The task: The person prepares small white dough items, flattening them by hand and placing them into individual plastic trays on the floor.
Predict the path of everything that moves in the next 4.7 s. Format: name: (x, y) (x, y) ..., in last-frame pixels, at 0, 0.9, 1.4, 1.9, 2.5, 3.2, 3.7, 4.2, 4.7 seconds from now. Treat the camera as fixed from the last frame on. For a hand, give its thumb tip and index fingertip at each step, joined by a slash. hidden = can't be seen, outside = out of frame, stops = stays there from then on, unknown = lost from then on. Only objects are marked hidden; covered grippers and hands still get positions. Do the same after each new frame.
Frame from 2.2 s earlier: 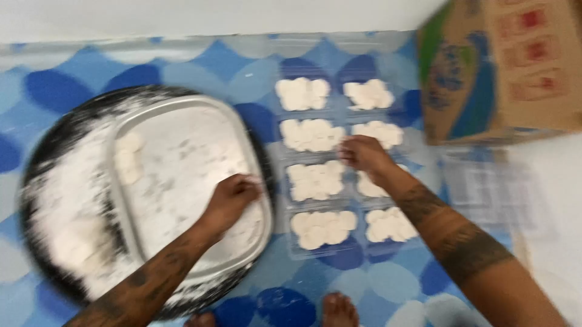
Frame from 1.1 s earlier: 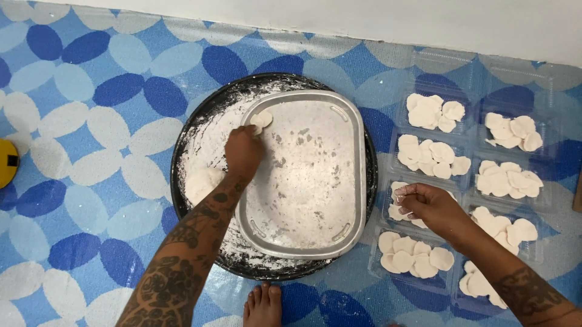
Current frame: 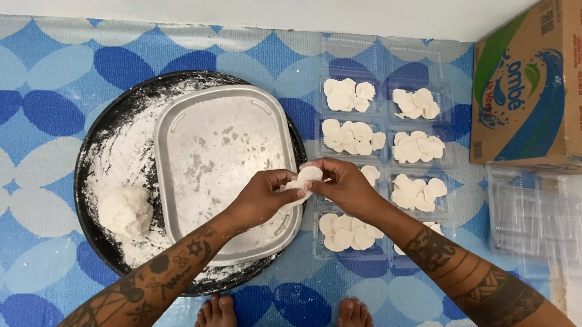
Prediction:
bunch of flat white dough discs: (300, 185) (284, 180) (289, 182) (301, 191) (295, 194) (295, 192) (296, 193) (289, 186) (277, 186)
left hand: (305, 191)/(307, 186) (278, 178)/(282, 173) (285, 183)/(288, 175) (303, 192)/(306, 185) (294, 179)/(304, 184) (291, 179)/(303, 182) (294, 180)/(304, 183) (281, 173)/(289, 175) (269, 175)/(273, 174)
right hand: (305, 183)/(302, 170) (342, 179)/(340, 173) (353, 166)/(352, 164) (311, 191)/(309, 175) (311, 189)/(311, 181) (309, 192)/(305, 183) (307, 196)/(305, 190) (313, 183)/(308, 181) (320, 215)/(316, 205)

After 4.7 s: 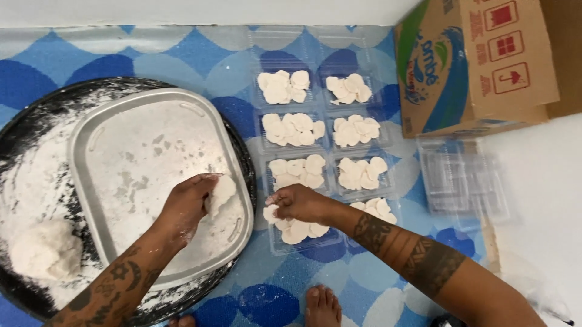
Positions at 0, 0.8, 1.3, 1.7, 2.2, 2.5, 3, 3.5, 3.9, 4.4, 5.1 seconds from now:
bunch of flat white dough discs: (221, 193) (244, 193) (247, 201) (249, 194) (242, 196) (244, 203) (220, 197) (231, 195) (243, 196) (252, 197) (252, 203)
left hand: (212, 182)/(219, 181) (236, 198)/(245, 179) (245, 197)/(246, 184) (244, 193)/(247, 183) (252, 205)/(249, 186) (252, 211)/(252, 192) (232, 202)/(230, 190) (241, 199)/(239, 189) (239, 204)/(247, 182) (252, 205)/(251, 185) (250, 205)/(245, 189)
right hand: (272, 214)/(268, 204) (270, 190)/(263, 173) (259, 193)/(257, 185) (256, 187)/(248, 181) (249, 200)/(249, 191) (255, 205)/(254, 197) (308, 166)/(309, 160) (353, 118)/(353, 120) (307, 158)/(306, 157) (262, 202)/(259, 190) (258, 209)/(253, 192)

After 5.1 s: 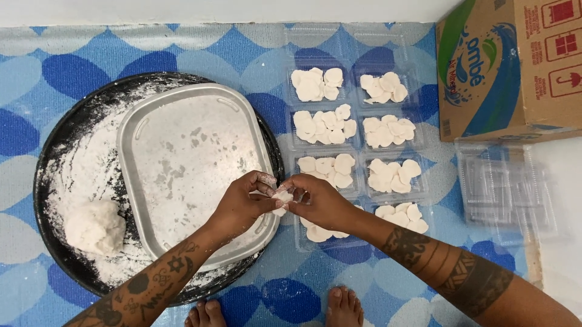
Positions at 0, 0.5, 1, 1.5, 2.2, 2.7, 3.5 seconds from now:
bunch of flat white dough discs: (282, 199) (280, 197) (293, 187) (345, 151) (341, 164) hidden hidden
left hand: (279, 200)/(275, 184) (279, 195)/(275, 185) (279, 189)/(276, 182) (275, 191)/(275, 185) (275, 194)/(277, 187) (273, 195)/(277, 187) (249, 187)/(254, 185)
right hand: (287, 205)/(283, 188) (285, 200)/(283, 190) (299, 190)/(295, 180) (346, 153)/(362, 132) (345, 164)/(344, 161) (324, 167)/(326, 161) (294, 197)/(292, 195)

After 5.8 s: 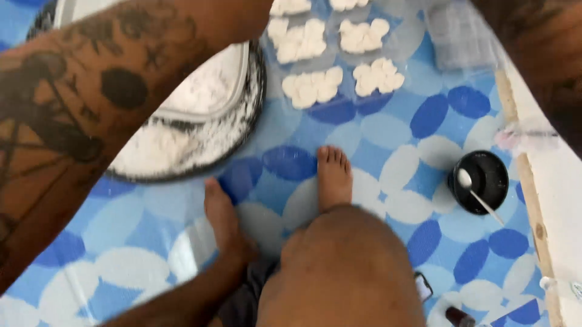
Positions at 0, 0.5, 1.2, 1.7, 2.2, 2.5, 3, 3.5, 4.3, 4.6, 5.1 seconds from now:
rectangular metal tray: (168, 45) (168, 45) (157, 60) (167, 68) stops
round black floured tray: (150, 77) (150, 77) (156, 98) (157, 94) (174, 108) (176, 108) (171, 102) stops
large lump of white dough: (156, 147) (156, 147) (156, 147) (156, 147) (156, 147) (201, 149) (179, 143) (203, 140) (227, 128) (209, 147) (200, 139)
left hand: (242, 117)/(255, 133) (305, 196)/(242, 141) (249, 90)/(239, 74) (243, 158)/(235, 154) (273, 145)/(264, 141) (227, 160)/(191, 134) (229, 145)/(211, 132) (238, 179)/(223, 170) (254, 158)/(245, 160) (250, 168)/(221, 126) (243, 151)/(232, 133)

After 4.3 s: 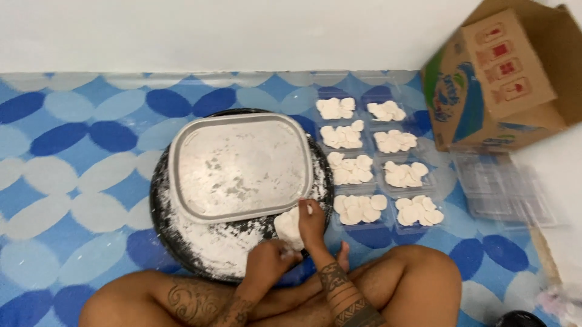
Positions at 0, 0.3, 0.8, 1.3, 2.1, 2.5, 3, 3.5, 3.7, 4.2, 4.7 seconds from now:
large lump of white dough: (290, 227) (278, 242) (282, 238) (269, 233) (259, 237) (265, 239) (268, 229) (251, 217) (249, 217) (251, 229) (253, 213)
left hand: (295, 254)/(286, 254) (289, 263)/(275, 219) (293, 248)/(287, 229) (271, 249)/(273, 234) (277, 239)/(273, 214) (282, 240)/(274, 231) (272, 242)/(259, 247) (262, 235)/(250, 216) (262, 225)/(256, 211) (255, 213)/(260, 220) (271, 215)/(266, 228)
right hand: (301, 200)/(299, 207) (291, 209)/(289, 226) (306, 205)/(303, 212) (287, 201)/(287, 203) (274, 215)/(272, 227) (294, 198)/(292, 220) (313, 190)/(304, 191) (298, 193)/(289, 195) (303, 198)/(295, 195) (280, 221)/(267, 212) (280, 212)/(280, 229)

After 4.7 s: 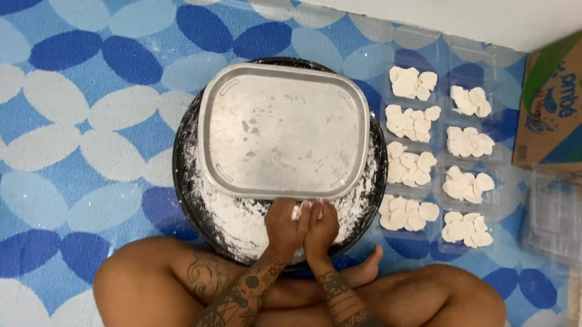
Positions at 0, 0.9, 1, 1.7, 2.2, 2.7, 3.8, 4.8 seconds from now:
large lump of white dough: (300, 214) (306, 219) (303, 219) (300, 219) (300, 213) (299, 220) (309, 214) (295, 226)
left hand: (307, 201)/(298, 213) (287, 216)/(298, 216) (292, 211)/(296, 215) (304, 212)/(297, 217) (289, 195)/(290, 215) (284, 189)/(291, 206) (313, 239)/(308, 196) (302, 250)/(303, 206)
right hand: (317, 199)/(312, 217) (323, 207)/(316, 211) (318, 207)/(313, 209) (305, 206)/(304, 216) (319, 200)/(310, 219) (326, 205)/(314, 221) (313, 213)/(315, 200) (301, 233)/(299, 222)

